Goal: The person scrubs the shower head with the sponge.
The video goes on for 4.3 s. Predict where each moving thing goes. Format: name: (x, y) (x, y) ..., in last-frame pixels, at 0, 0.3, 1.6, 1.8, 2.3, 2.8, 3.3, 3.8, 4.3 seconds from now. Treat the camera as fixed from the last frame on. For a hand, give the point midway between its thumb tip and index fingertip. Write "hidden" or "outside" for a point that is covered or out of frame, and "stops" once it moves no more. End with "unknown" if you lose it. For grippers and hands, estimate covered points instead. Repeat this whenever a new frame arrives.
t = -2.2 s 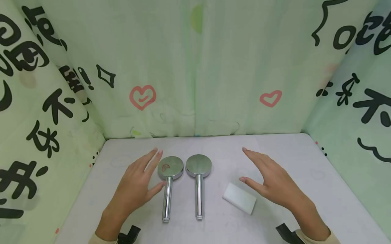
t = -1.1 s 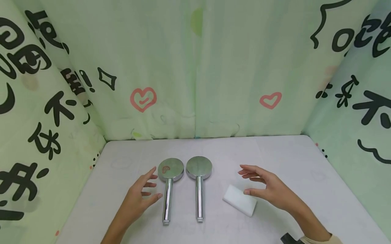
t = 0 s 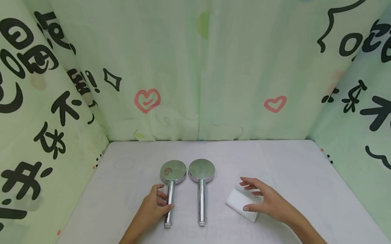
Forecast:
chrome shower head: (172, 184) (172, 184) (170, 174) (169, 171) (173, 166) (179, 165) (184, 164) (190, 162) (197, 162)
white sponge: (243, 205) (243, 205) (242, 204) (244, 203) (242, 194) (237, 175) (229, 162) (222, 154) (219, 150)
left hand: (175, 193) (178, 195) (179, 185) (179, 181) (181, 176) (186, 177) (191, 175) (197, 174) (204, 174)
right hand: (246, 190) (247, 193) (245, 201) (246, 201) (245, 193) (241, 176) (234, 164) (229, 156) (226, 153)

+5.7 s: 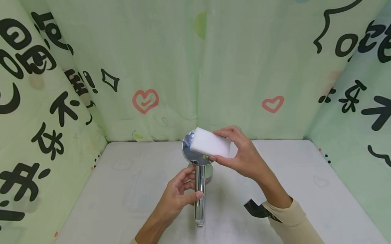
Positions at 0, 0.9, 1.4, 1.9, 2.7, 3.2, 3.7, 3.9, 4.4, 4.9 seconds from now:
white sponge: (211, 144) (207, 143) (205, 147) (204, 153) (205, 143) (205, 139) (202, 145) (202, 148) (203, 156) (208, 147)
right hand: (217, 146) (214, 146) (213, 149) (212, 155) (213, 145) (212, 141) (210, 147) (209, 151) (211, 157) (217, 149)

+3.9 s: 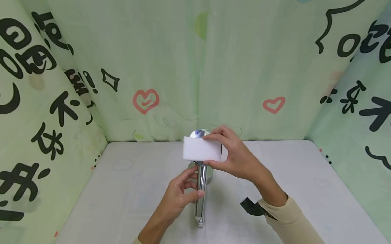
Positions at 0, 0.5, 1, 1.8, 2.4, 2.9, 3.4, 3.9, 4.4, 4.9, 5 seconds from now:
white sponge: (202, 149) (203, 157) (209, 147) (210, 136) (207, 139) (203, 148) (202, 155) (203, 150) (205, 143) (208, 138) (208, 139)
right hand: (210, 151) (211, 158) (217, 150) (219, 140) (215, 143) (210, 151) (210, 156) (211, 153) (214, 146) (216, 141) (216, 142)

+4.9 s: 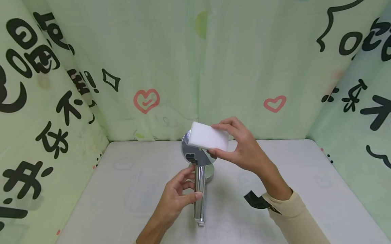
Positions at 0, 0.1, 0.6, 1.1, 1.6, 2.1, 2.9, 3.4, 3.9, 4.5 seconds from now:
white sponge: (208, 137) (208, 139) (205, 143) (204, 148) (203, 146) (205, 143) (206, 140) (204, 146) (201, 150) (202, 142)
left hand: (206, 178) (205, 178) (204, 171) (204, 167) (206, 171) (207, 175) (209, 177) (206, 171) (207, 170) (209, 175)
right hand: (216, 140) (216, 141) (214, 147) (212, 151) (211, 149) (214, 146) (215, 144) (212, 149) (208, 152) (210, 145)

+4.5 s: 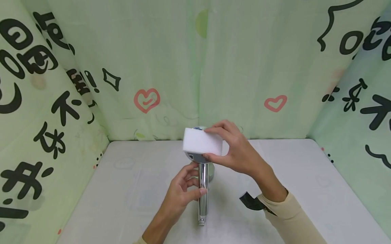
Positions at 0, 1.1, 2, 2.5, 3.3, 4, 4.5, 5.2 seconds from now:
chrome shower head: (203, 164) (198, 160) (194, 157) (192, 153) (192, 151) (193, 153) stops
white sponge: (203, 142) (207, 141) (205, 147) (207, 142) (212, 140) (217, 135) (214, 140) (213, 142)
left hand: (209, 175) (205, 171) (201, 166) (200, 164) (198, 161) (198, 163) (199, 164) (199, 166)
right hand: (211, 144) (215, 144) (213, 149) (213, 147) (215, 143) (220, 139) (218, 144) (216, 143)

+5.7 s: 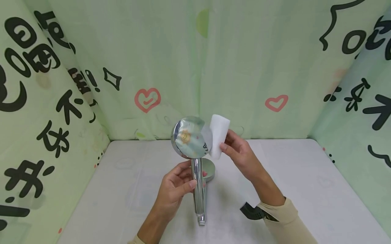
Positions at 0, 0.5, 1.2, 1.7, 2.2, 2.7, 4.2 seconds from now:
chrome shower head: (195, 158) (200, 163) (204, 166) (208, 171) (208, 172) (202, 167) (210, 180)
white sponge: (219, 136) (221, 132) (223, 127) (222, 128) (223, 133) (222, 137) (219, 137)
left hand: (202, 171) (206, 175) (209, 178) (212, 183) (212, 183) (207, 178) (213, 193)
right hand: (223, 137) (228, 133) (231, 128) (230, 128) (229, 133) (227, 137) (226, 137)

